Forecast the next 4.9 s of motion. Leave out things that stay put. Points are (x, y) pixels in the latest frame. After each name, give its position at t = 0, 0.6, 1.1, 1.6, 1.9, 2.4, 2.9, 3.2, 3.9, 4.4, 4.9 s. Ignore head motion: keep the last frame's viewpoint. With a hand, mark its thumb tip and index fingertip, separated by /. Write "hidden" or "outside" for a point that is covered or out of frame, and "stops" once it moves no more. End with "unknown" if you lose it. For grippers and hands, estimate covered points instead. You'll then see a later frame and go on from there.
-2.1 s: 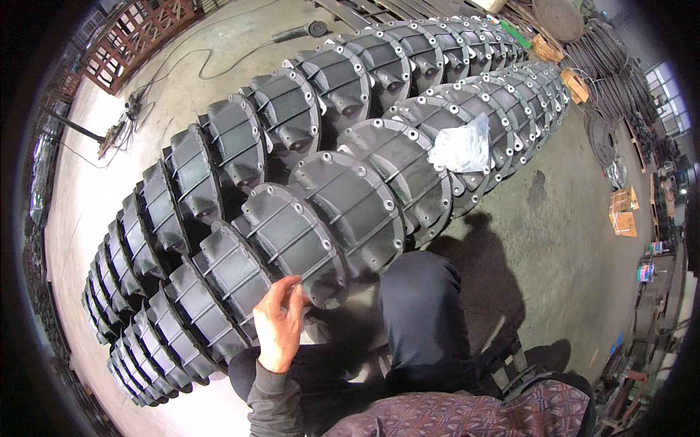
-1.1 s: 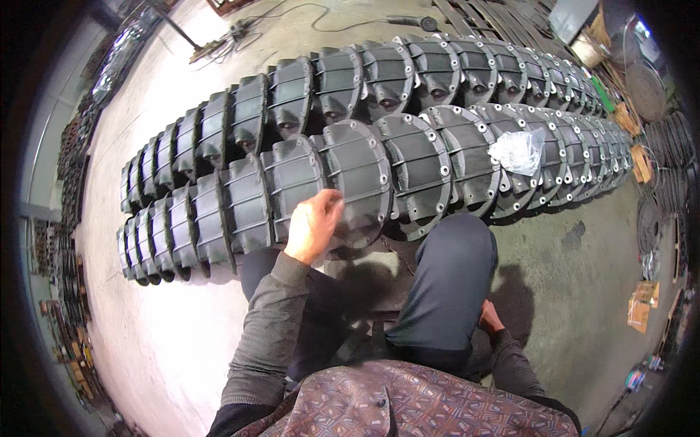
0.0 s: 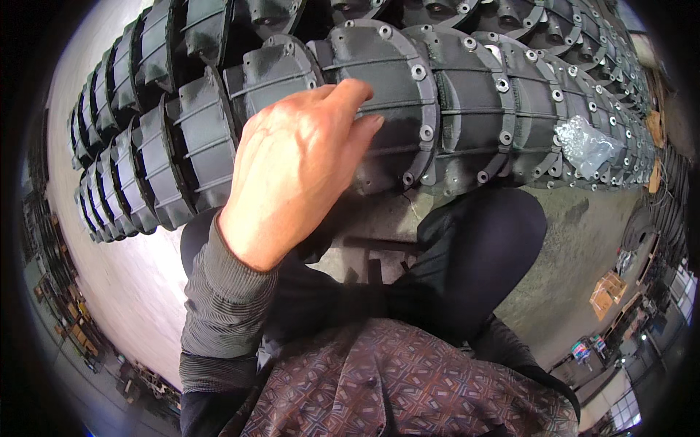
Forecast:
left hand: (368, 122)/(364, 95) (382, 101)/(375, 82) (370, 152)/(371, 118) (363, 199)/(380, 147) (348, 191)/(367, 143) (352, 196)/(366, 147) (357, 193)/(369, 143) (356, 195)/(374, 145) (361, 201)/(379, 150) stops
right hand: (454, 282)/(457, 277) (482, 246)/(485, 242) outside outside outside outside outside outside outside outside outside

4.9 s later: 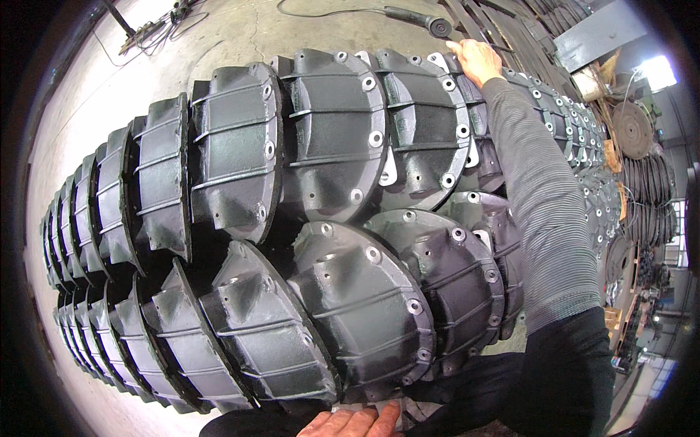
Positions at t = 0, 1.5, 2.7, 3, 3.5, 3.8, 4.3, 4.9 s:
clear plastic bag of small metal plugs: hidden (544, 240) (110, 372) (110, 354) (120, 334) (105, 359) stops
small metal plug: hidden hidden hidden hidden hidden hidden (337, 148) (399, 54)
left hand: outside/(393, 408) (359, 396)/(342, 392) (466, 349)/(461, 345) (470, 362)/(465, 359) (453, 378)/(446, 377) (434, 392)/(427, 393) (407, 410)/(399, 405) (394, 436)/(397, 411)
right hand: (451, 46)/(463, 51) (554, 233)/(555, 228) (109, 366)/(106, 360) (101, 344)/(105, 335) (114, 328)/(115, 321) (95, 352)/(96, 347) (331, 146)/(328, 140) (398, 55)/(400, 48)

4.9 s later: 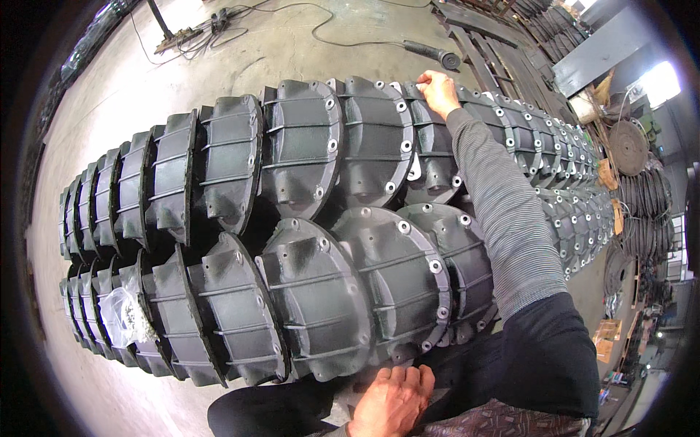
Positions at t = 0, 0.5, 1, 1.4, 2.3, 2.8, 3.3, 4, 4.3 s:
left hand: (417, 396)/(419, 371) (415, 397)/(414, 366) (415, 396)/(414, 369) (416, 397)/(415, 371) (419, 397)/(417, 368) (422, 393)/(420, 375) (433, 357)/(428, 350) (420, 381)/(416, 375) (421, 377)/(417, 374)
right hand: (418, 86)/(420, 81) (415, 84)/(413, 81) (416, 83)/(416, 82) (416, 83)/(418, 82) (414, 82)/(418, 82) (411, 64)/(424, 77) (145, 310)/(143, 304) (141, 307)/(141, 305) (119, 309)/(117, 303)

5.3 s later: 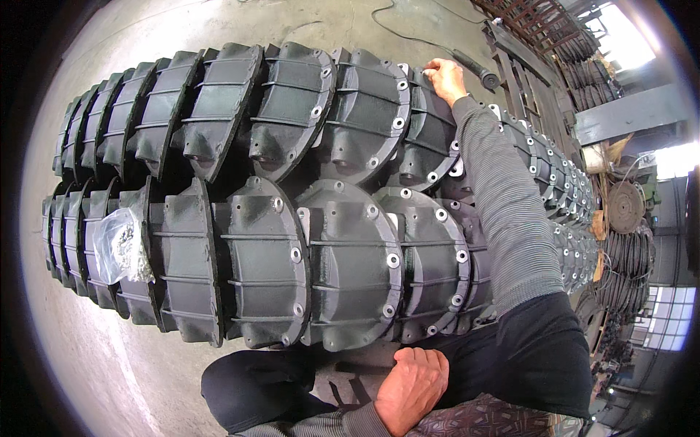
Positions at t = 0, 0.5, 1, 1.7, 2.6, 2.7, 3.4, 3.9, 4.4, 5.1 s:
small metal plug: hidden hidden hidden hidden hidden hidden (311, 80) (372, 54) hidden hidden
left hand: (430, 371)/(426, 359) (429, 370)/(424, 355) (429, 369)/(424, 360) (432, 354)/(423, 349) (421, 353)/(415, 349) (421, 354)/(415, 349) (435, 357)/(427, 352) (429, 366)/(426, 353) stops
right hand: (426, 72)/(427, 68) (423, 71)/(423, 67) (416, 68)/(426, 70) (215, 160)/(230, 152) (129, 246)/(133, 241) (124, 247)/(127, 243) (313, 77)/(308, 73) (371, 56)/(370, 53) (368, 52)/(365, 47) (362, 47)/(371, 48)

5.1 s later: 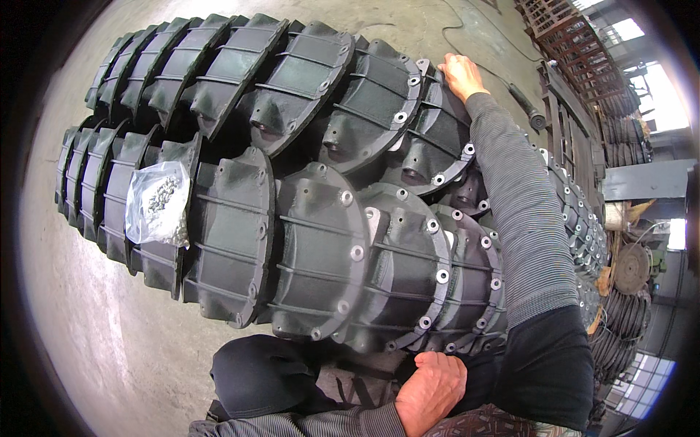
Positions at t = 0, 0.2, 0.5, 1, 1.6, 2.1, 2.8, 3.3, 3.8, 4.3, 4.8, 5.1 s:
small metal plug: hidden hidden hidden hidden hidden hidden hidden (352, 62) (389, 44) hidden hidden hidden
left hand: (451, 375)/(446, 365) (450, 376)/(444, 366) (452, 375)/(445, 365) (451, 376)/(447, 363) (457, 363)/(452, 355) (448, 369)/(445, 362) (443, 367)/(439, 361) (453, 372)/(447, 363) (426, 377)/(431, 339) stops
right hand: (441, 64)/(448, 67) (438, 63)/(446, 64) (438, 63)/(448, 65) (442, 61)/(450, 67) (189, 179)/(193, 167) (170, 198)/(171, 192) (164, 189)/(165, 179) (351, 61)/(347, 57) (388, 43)/(388, 39) (383, 39)/(380, 37) stops

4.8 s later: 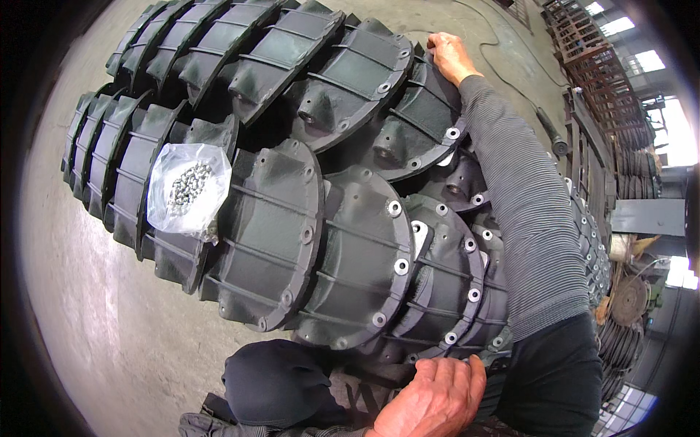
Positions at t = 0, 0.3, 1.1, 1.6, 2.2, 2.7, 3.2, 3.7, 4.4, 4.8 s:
left hand: (459, 395)/(467, 358) (459, 394)/(466, 359) (460, 396)/(466, 358) (461, 396)/(466, 359) (461, 394)/(466, 359) (460, 398)/(466, 362) (461, 389)/(462, 368) (454, 349)/(448, 347) (442, 355)/(442, 349) (442, 347)/(443, 337)
right hand: (432, 49)/(431, 44) (430, 47)/(432, 44) (427, 46)/(433, 43) (431, 48)/(430, 44) (431, 47)/(430, 43) (423, 46)/(435, 47) (450, 57)/(452, 74) (209, 187)/(209, 172) (194, 189)/(196, 182) (308, 109)/(303, 104)

